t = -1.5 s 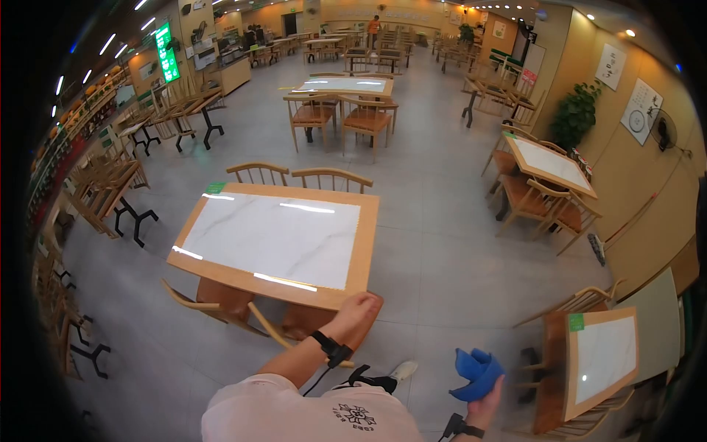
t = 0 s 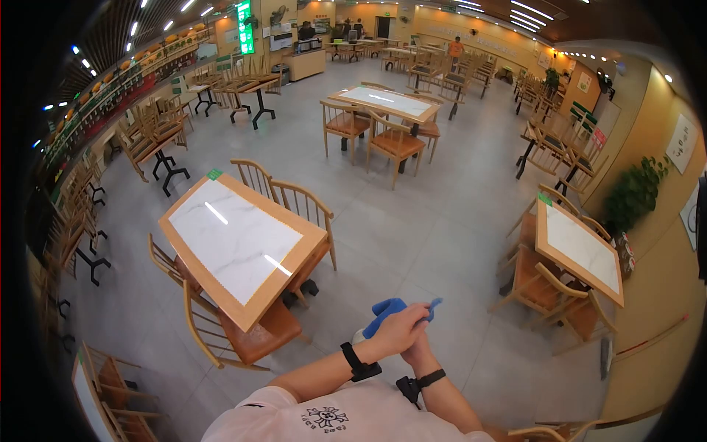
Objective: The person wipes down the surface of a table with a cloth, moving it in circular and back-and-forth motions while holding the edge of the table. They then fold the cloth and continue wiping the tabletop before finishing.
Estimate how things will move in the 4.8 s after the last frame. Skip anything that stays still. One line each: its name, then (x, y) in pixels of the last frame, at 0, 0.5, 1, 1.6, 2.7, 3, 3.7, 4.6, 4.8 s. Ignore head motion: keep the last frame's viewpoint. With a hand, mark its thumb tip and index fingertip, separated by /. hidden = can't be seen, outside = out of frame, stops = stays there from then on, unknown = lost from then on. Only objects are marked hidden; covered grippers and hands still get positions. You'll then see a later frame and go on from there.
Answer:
blue cleaning cloth: (389, 314) (422, 234) (405, 176) (405, 132) (380, 99) (380, 85) (385, 109) (350, 94) (356, 89)
left hand: (424, 321)/(425, 312) (440, 257)/(443, 256) (405, 191)/(409, 186) (328, 163)/(326, 162) (321, 117)/(320, 117) (316, 105)/(314, 106) (330, 105)/(326, 107) (331, 98)/(331, 102) (332, 97)/(331, 102)
right hand: (412, 314)/(398, 308) (408, 244)/(414, 245) (393, 174)/(394, 177) (393, 134)/(397, 133) (376, 98)/(375, 99) (377, 84)/(378, 85) (380, 110)/(385, 110) (347, 96)/(346, 92) (353, 90)/(353, 87)

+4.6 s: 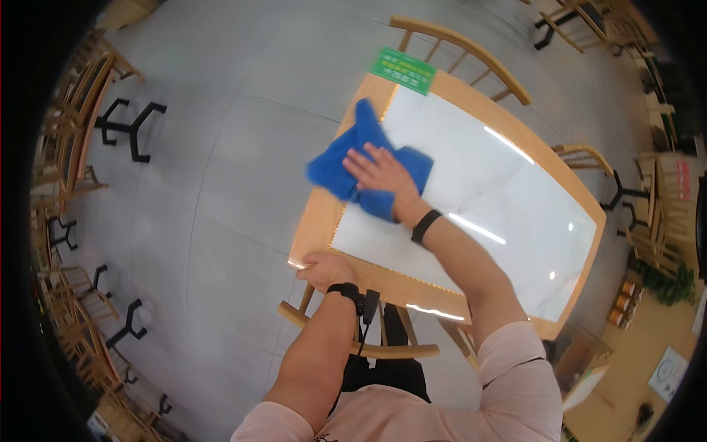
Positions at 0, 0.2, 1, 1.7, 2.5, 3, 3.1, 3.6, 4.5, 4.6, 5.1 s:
blue cleaning cloth: (368, 167) (385, 108) (531, 232) (490, 282) (558, 307) (490, 229) (458, 200) (539, 168) (577, 222) (568, 205) (390, 98)
left hand: (305, 258)/(311, 268) (305, 257)/(313, 269) (299, 259)/(306, 268) (346, 230)/(321, 214) (380, 215)/(351, 202) (385, 217)/(356, 202) (383, 216)/(356, 200) (371, 216)/(348, 200) (385, 222)/(357, 203) stops
right hand: (359, 184)/(346, 160) (372, 116)/(366, 94) (527, 231)/(532, 220) (487, 299)/(496, 281) (552, 306)/(560, 305) (466, 242)/(474, 224) (436, 223)/(440, 198) (539, 177)/(547, 162) (571, 213)/(578, 209) (558, 197)/(565, 189) (368, 122)/(364, 100)

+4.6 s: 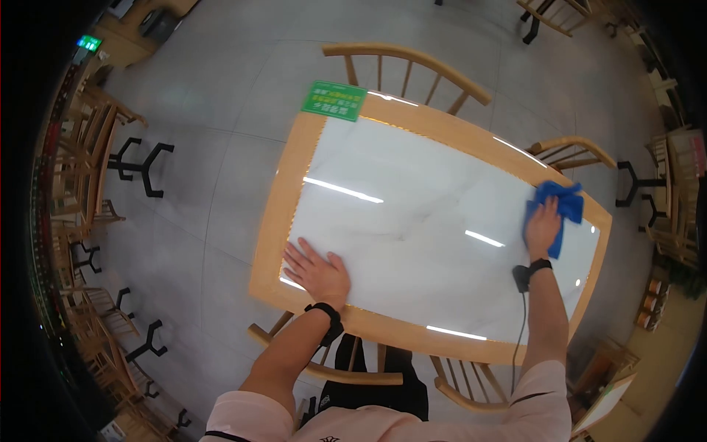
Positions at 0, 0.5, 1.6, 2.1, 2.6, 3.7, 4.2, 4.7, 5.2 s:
blue cleaning cloth: (553, 213) (317, 135) (562, 284) (386, 235) (536, 216) (506, 226) (305, 169) (451, 208) (308, 177)
right hand: (539, 205)/(548, 195) (299, 162)/(294, 142) (551, 282)/(562, 275) (367, 263)/(366, 237) (533, 226)/(543, 208) (487, 224)/(499, 207) (298, 195)/(290, 173) (442, 227)/(453, 204) (302, 205)/(292, 180)

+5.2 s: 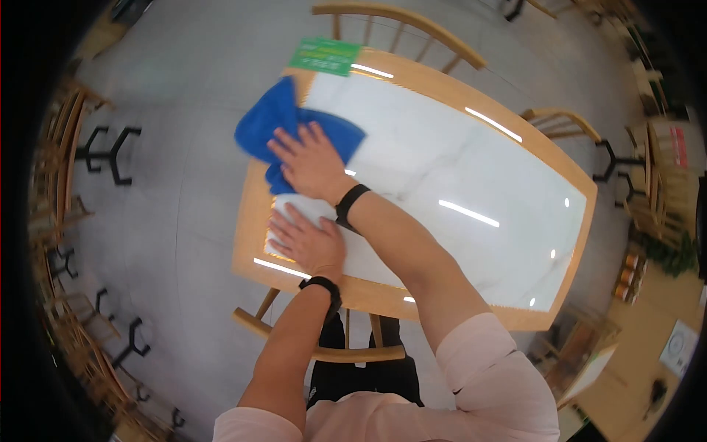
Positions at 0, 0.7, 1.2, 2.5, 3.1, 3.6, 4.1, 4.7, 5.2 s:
blue cleaning cloth: (295, 135) (564, 268) (532, 309) (315, 269) (320, 167) (485, 156) (437, 153) (283, 253) (298, 164)
left hand: (323, 218)/(287, 203) (307, 215)/(279, 202) (316, 217)/(281, 206) (312, 291)/(311, 273) (352, 159)/(330, 126) (502, 183)/(509, 162) (449, 172)/(440, 134) (312, 275)/(280, 246) (322, 147)/(302, 121)
right hand: (288, 167)/(277, 139) (553, 279)/(564, 271) (514, 312)/(530, 306) (337, 293)/(320, 272) (495, 262)/(518, 253) stops

